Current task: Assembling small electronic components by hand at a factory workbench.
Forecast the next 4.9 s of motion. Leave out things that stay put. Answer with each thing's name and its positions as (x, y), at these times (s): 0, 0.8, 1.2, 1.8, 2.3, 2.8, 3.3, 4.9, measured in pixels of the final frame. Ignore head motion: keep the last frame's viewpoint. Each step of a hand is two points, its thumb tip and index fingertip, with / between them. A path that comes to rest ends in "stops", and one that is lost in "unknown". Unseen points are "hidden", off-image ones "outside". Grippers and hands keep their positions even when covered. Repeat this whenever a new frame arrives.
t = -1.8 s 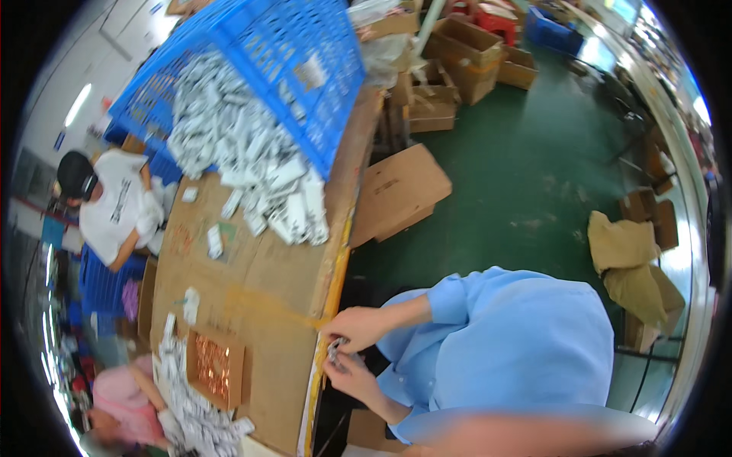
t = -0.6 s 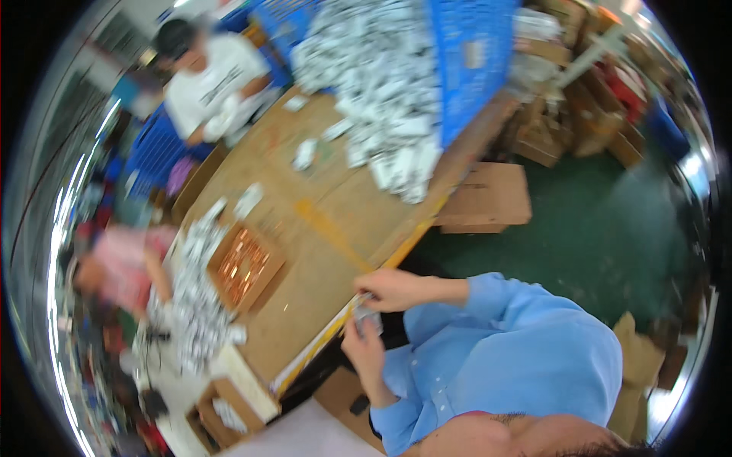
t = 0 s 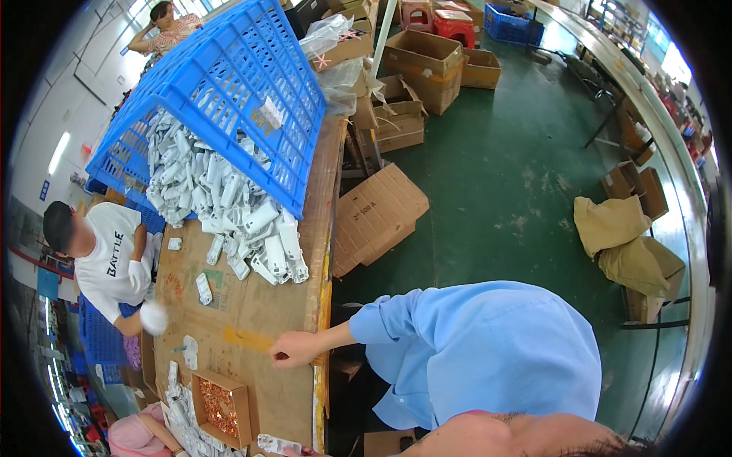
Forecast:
white plastic housing: (278, 446) (227, 442) (226, 443) outside hidden hidden hidden hidden
white plastic housing: hidden hidden hidden hidden hidden (240, 257) (268, 415) (269, 415)
left hand: (300, 444)/(290, 447) (238, 443)/(236, 439) (235, 445)/(233, 442) outside (256, 440)/(252, 443) (266, 419)/(268, 417) (268, 414)/(270, 407) (267, 415)/(266, 412)
right hand: (278, 365)/(282, 361) (284, 356)/(287, 350) (284, 357)/(289, 352) (287, 358)/(291, 353) (282, 360)/(283, 355) (251, 266)/(251, 265) (287, 408)/(284, 407) (220, 400)/(218, 399)

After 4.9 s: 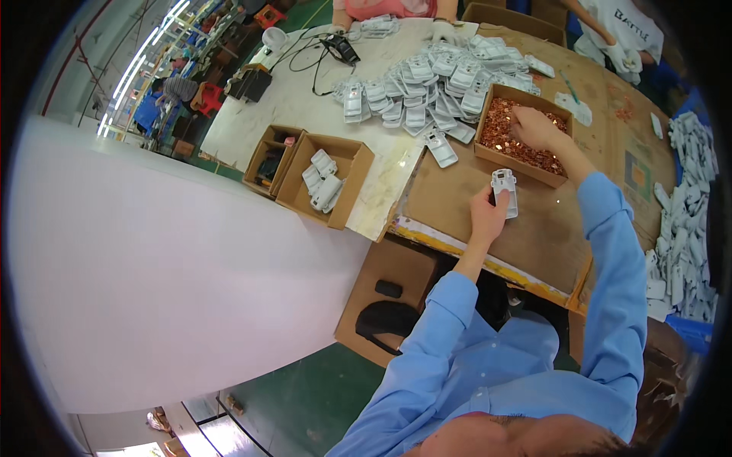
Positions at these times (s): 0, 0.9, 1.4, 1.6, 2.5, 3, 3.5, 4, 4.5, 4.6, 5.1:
white plastic housing: (504, 192) (528, 278) (539, 308) (540, 308) (547, 312) (543, 319) (547, 324) (546, 325) (541, 322) stops
left hand: (506, 190)/(508, 188) (531, 274)/(535, 266) (539, 313)/(544, 303) (538, 313)/(543, 301) (544, 315)/(551, 304) (541, 313)/(551, 306) (550, 320)/(552, 316) (548, 322)/(549, 320) (541, 318)/(544, 315) stops
right hand: (520, 126)/(519, 122) (561, 312)/(562, 308) (545, 313)/(549, 310) (546, 313)/(549, 310) (553, 313)/(574, 300) (555, 322)/(565, 314) (556, 323)/(564, 323) (554, 324)/(562, 325) (549, 324)/(558, 322) stops

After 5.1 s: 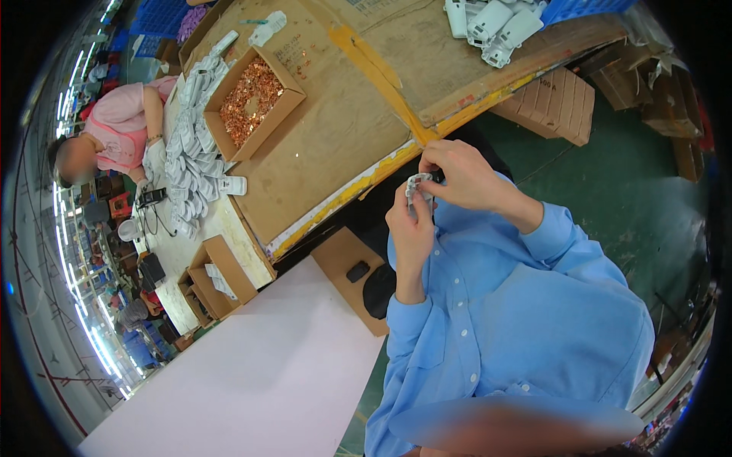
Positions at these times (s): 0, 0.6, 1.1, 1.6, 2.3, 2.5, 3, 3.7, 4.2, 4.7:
white plastic housing: (420, 191) (422, 191) (408, 191) (243, 212) hidden hidden hidden hidden hidden hidden
white plastic housing: (520, 30) (520, 30) (520, 30) (520, 30) (520, 30) (520, 30) (516, 32) (345, 133) (297, 174) (295, 173)
left hand: (419, 190)/(422, 180) (420, 187)/(423, 180) (412, 196)/(408, 186) (240, 208)/(244, 212) (266, 172)/(271, 170) (283, 174)/(287, 172) (294, 168)/(292, 164) (320, 164)/(315, 155) (285, 172)/(291, 168) (286, 173)/(293, 168)
right hand: (426, 183)/(432, 172) (427, 181)/(433, 170) (416, 176)/(417, 164) (381, 123)/(384, 122) (373, 136)/(374, 127) (418, 113)/(416, 96) (534, 33)/(516, 13) (353, 122)/(349, 114) (274, 108)/(270, 101) (256, 95)/(257, 92)

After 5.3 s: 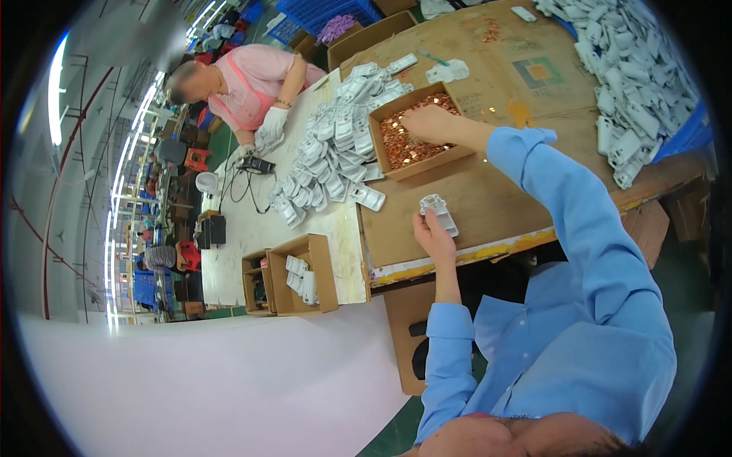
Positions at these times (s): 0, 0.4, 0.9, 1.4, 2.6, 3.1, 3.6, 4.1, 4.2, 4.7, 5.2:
white plastic housing: (439, 215) (453, 214) (547, 252) (560, 263) (563, 269) (561, 270) (560, 271) (555, 266) stops
left hand: (430, 207)/(436, 208) (444, 207)/(449, 203) (537, 248)/(545, 236) (548, 265)/(552, 240) (557, 269)/(561, 258) (557, 268)/(560, 259) (556, 268)/(559, 259) (550, 264)/(552, 258) stops
right hand: (422, 130)/(418, 124) (492, 203)/(493, 205) (573, 249)/(571, 249) (564, 258)/(567, 255) (561, 269)/(570, 267) (559, 270)/(567, 265) (559, 268)/(567, 264) (557, 267)/(563, 260) (557, 268)/(562, 260) (557, 267)/(559, 258) (556, 264)/(557, 256)

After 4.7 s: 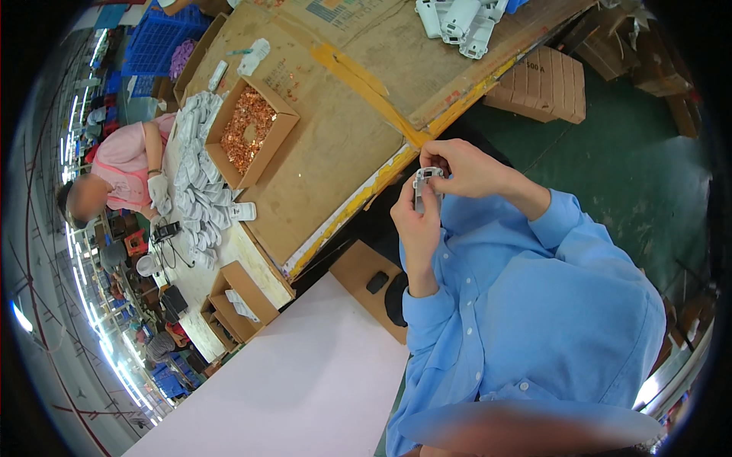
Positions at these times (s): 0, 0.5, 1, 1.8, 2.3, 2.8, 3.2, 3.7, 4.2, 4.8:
white plastic housing: (428, 185) (427, 185) (328, 197) hidden hidden hidden hidden hidden hidden hidden
white plastic housing: hidden hidden hidden hidden hidden (405, 45) (303, 167) stops
left hand: (429, 184)/(428, 173) (430, 185)/(426, 169) (327, 197)/(318, 187) (222, 190)/(215, 191) (296, 173)/(304, 172) (303, 169)/(305, 168) (311, 168)/(308, 167) (300, 173)/(297, 170) (302, 170)/(296, 168) (307, 171)/(297, 169)
right hand: (435, 181)/(433, 170) (435, 178)/(431, 169) (383, 153)/(378, 146) (365, 146)/(395, 148) (481, 26)/(446, 10) (412, 43)/(393, 41) (297, 159)/(288, 154) (255, 116)/(258, 111) (262, 115)/(259, 113) (273, 161)/(272, 159)

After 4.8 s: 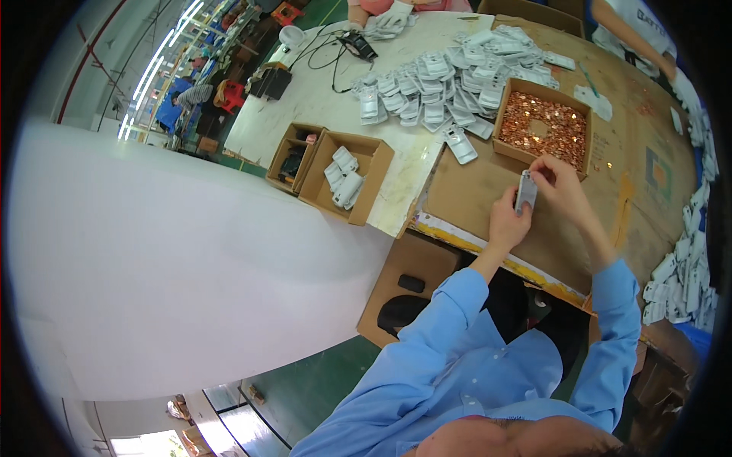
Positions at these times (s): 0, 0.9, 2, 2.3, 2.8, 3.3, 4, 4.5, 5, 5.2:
white plastic housing: (526, 192) (526, 190) (519, 194) (519, 192) (516, 191) (508, 252) (490, 284) (501, 294) (542, 264) (554, 250)
small copper contacts: (546, 175) (575, 214) (566, 220) (566, 220) (572, 209) (576, 212) hidden hidden hidden hidden
left hand: (527, 202)/(522, 189) (521, 200)/(516, 173) (512, 205)/(511, 181) (513, 203)/(509, 179) (517, 205)/(509, 181) (509, 256)/(511, 239) (491, 291)/(498, 264) (503, 303)/(513, 274) (539, 275)/(544, 250) (551, 261)/(554, 239)
right hand: (537, 174)/(538, 172) (566, 213)/(566, 209) (560, 219)/(561, 216) (559, 221)/(559, 217) (564, 208)/(563, 206) (568, 207)/(568, 204) (507, 283)/(509, 283) (518, 292)/(520, 289) (546, 266)/(551, 263) (557, 249)/(567, 241)

